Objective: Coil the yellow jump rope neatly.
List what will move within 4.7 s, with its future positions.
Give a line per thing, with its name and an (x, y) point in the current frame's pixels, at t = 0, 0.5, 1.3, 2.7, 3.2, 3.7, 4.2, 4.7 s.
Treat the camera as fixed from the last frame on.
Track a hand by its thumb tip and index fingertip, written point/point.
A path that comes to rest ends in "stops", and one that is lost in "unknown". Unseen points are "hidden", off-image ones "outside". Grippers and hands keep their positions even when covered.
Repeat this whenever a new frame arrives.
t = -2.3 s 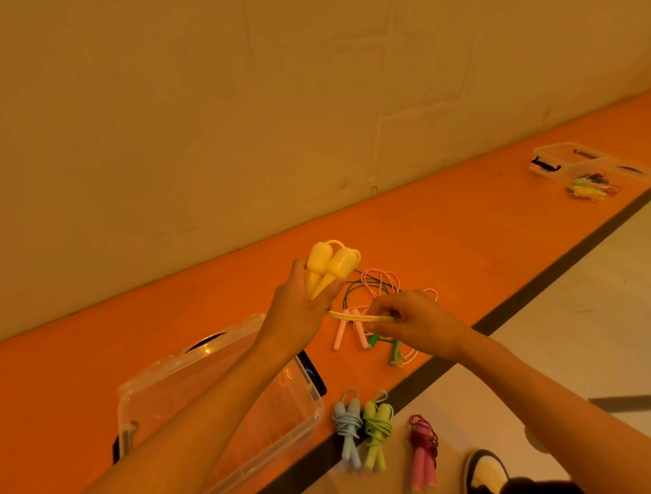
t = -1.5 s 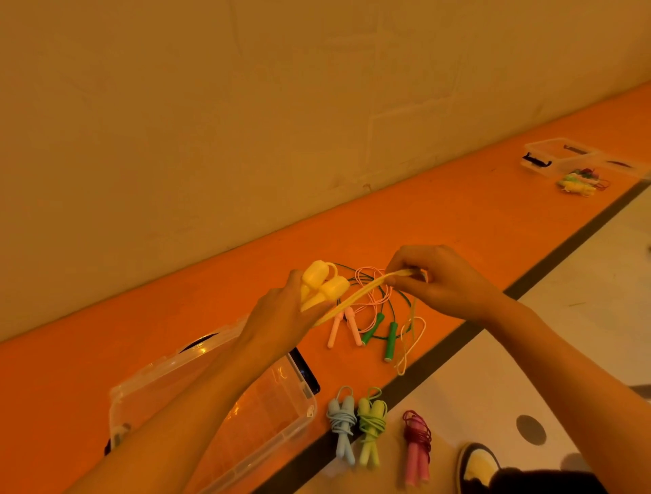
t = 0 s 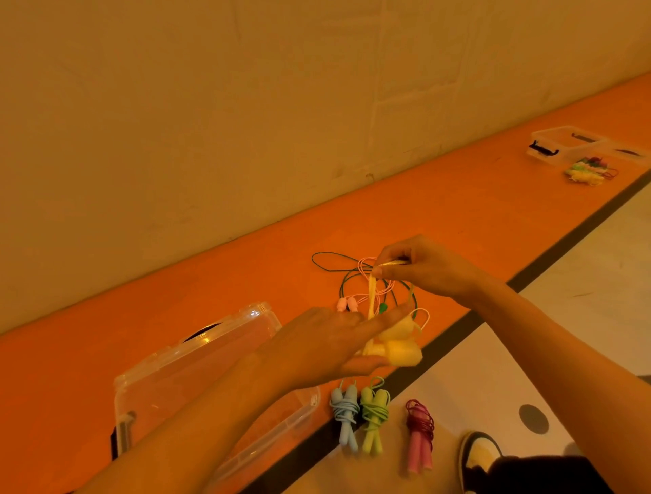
yellow jump rope: (380, 341) (366, 337) (350, 327) (375, 324) (392, 345) (383, 340) (377, 345) (363, 341)
left hand: (393, 361)/(414, 299) (372, 356)/(389, 291) (358, 354)/(368, 279) (381, 333)/(379, 281) (400, 361)/(417, 297) (393, 360)/(405, 290) (384, 366)/(403, 300) (370, 361)/(391, 297)
right hand: (370, 270)/(370, 275) (401, 256)/(398, 265) (418, 267)/(411, 270) (363, 253)/(365, 253) (361, 272)/(364, 276) (362, 261)/(365, 268) (379, 272)/(384, 277) (429, 244)/(422, 250)

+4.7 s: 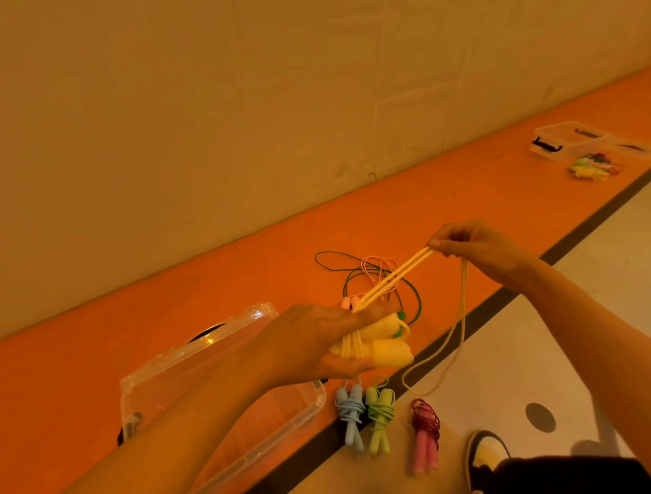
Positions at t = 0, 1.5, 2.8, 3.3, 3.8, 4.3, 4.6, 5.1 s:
yellow jump rope: (369, 341) (277, 257) (385, 327) (400, 360) (356, 318) (376, 364) (396, 372) (366, 320)
left hand: (377, 362)/(398, 297) (292, 254)/(270, 223) (399, 349)/(394, 263) (407, 376)/(428, 313) (365, 339)/(379, 274) (379, 378)/(408, 322) (397, 388)/(426, 333) (372, 344)/(381, 274)
right hand: (434, 243)/(427, 249) (347, 319)/(347, 331) (385, 244)/(393, 258) (360, 275)/(375, 288) (421, 264)/(416, 272) (429, 219)/(426, 230) (416, 226)/(415, 236) (410, 279)/(412, 292)

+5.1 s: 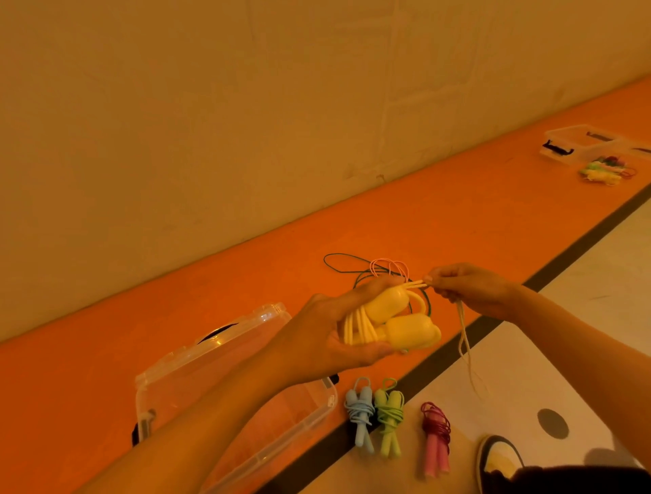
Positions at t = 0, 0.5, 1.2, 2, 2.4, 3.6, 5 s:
yellow jump rope: (381, 321) (347, 274) (316, 254) (339, 284) (375, 303) (425, 360) (425, 359)
left hand: (392, 344)/(401, 275) (360, 285)/(350, 231) (333, 257)/(309, 218) (343, 287)/(330, 247) (377, 306)/(374, 261) (433, 370)/(454, 313) (431, 361)/(451, 312)
right hand: (424, 281)/(425, 294) (430, 288)/(428, 298) (418, 302)/(415, 309) (373, 286)/(370, 287) (390, 243)/(388, 251) (369, 269)/(386, 286) (390, 238)/(390, 254)

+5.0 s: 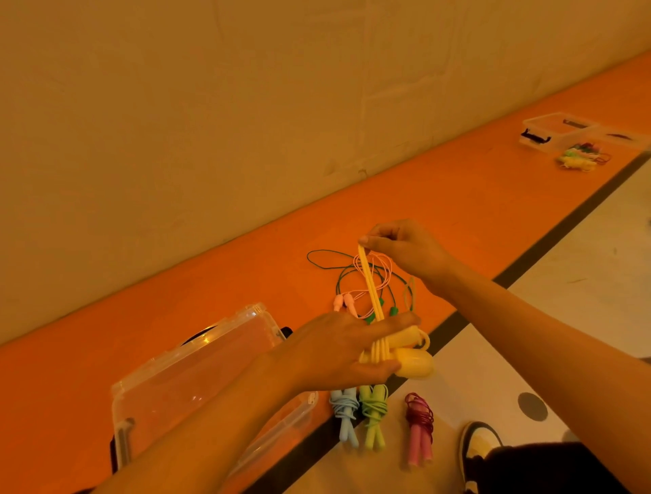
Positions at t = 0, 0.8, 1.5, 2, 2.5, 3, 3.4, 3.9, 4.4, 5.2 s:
yellow jump rope: (392, 352) (356, 328) (359, 315) (296, 254) (296, 267) (340, 310) (335, 312) (346, 331) (389, 370) (347, 336)
left hand: (397, 354)/(416, 305) (366, 345)/(378, 288) (370, 333)/(378, 266) (307, 254)/(296, 218) (308, 267)/(298, 238) (353, 318)/(353, 279) (339, 320)/(346, 274) (352, 341)/(362, 291) (399, 382)/(423, 321) (355, 353)/(364, 296)
right hand: (356, 233)/(357, 249) (374, 259)/(381, 267) (370, 264)/(371, 268) (349, 293)/(349, 302) (310, 326)/(311, 327) (338, 275)/(347, 270) (376, 268)/(379, 274) (410, 244)/(405, 246) (368, 247)/(368, 252) (399, 266)/(399, 275)

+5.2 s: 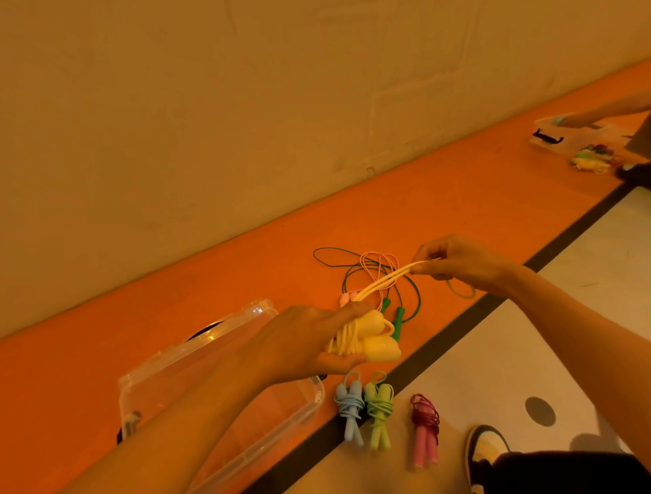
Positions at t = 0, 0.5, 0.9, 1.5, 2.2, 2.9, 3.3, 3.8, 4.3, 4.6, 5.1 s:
yellow jump rope: (358, 336) (406, 388) (410, 396) (355, 318) (315, 275) (375, 351) (378, 346) (401, 361) (405, 369) (373, 330) (360, 313)
left hand: (367, 354)/(377, 296) (416, 403)/(444, 341) (414, 414)/(439, 347) (365, 338)/(367, 279) (329, 275)/(316, 254) (388, 367)/(383, 312) (384, 351)/(387, 300) (414, 381)/(411, 317) (412, 393)/(430, 327) (386, 355)/(388, 292) (368, 335)/(365, 277)
right hand: (412, 267)/(412, 275) (378, 259)/(384, 264) (394, 293)/(394, 294) (407, 312)/(407, 317) (353, 341)/(360, 350) (373, 322)/(381, 320) (404, 290)/(400, 290) (389, 268)/(391, 264) (389, 288)/(384, 285) (398, 287)/(392, 282) (386, 287)/(371, 293)

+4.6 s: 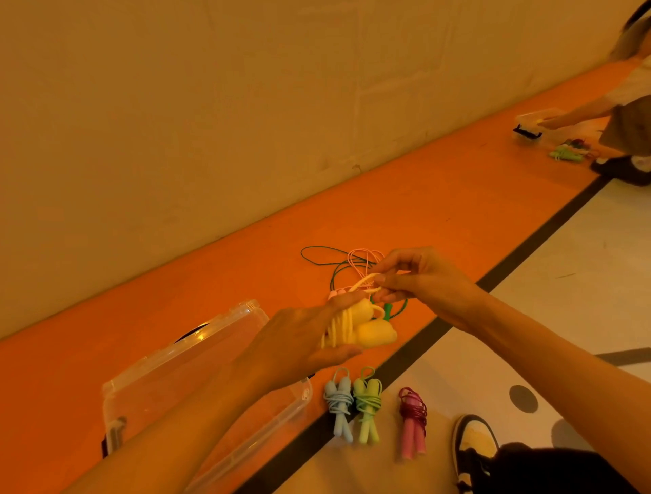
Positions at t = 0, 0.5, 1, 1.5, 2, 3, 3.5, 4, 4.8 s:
yellow jump rope: (353, 325) (340, 308) (336, 307) (332, 305) (338, 307) (335, 305) (341, 305) (356, 295) (366, 312)
left hand: (365, 349)/(366, 287) (347, 330)/(343, 273) (343, 330)/(339, 271) (343, 327)/(335, 271) (345, 329)/(339, 271) (345, 328)/(335, 274) (356, 322)/(340, 273) (366, 313)/(358, 263) (375, 329)/(376, 270)
right hand: (377, 282)/(372, 277) (365, 282)/(351, 289) (364, 281)/(361, 285) (356, 296)/(352, 289) (362, 280)/(358, 288) (356, 300)/(348, 274) (361, 288)/(357, 257) (383, 263)/(381, 228) (402, 261)/(394, 235)

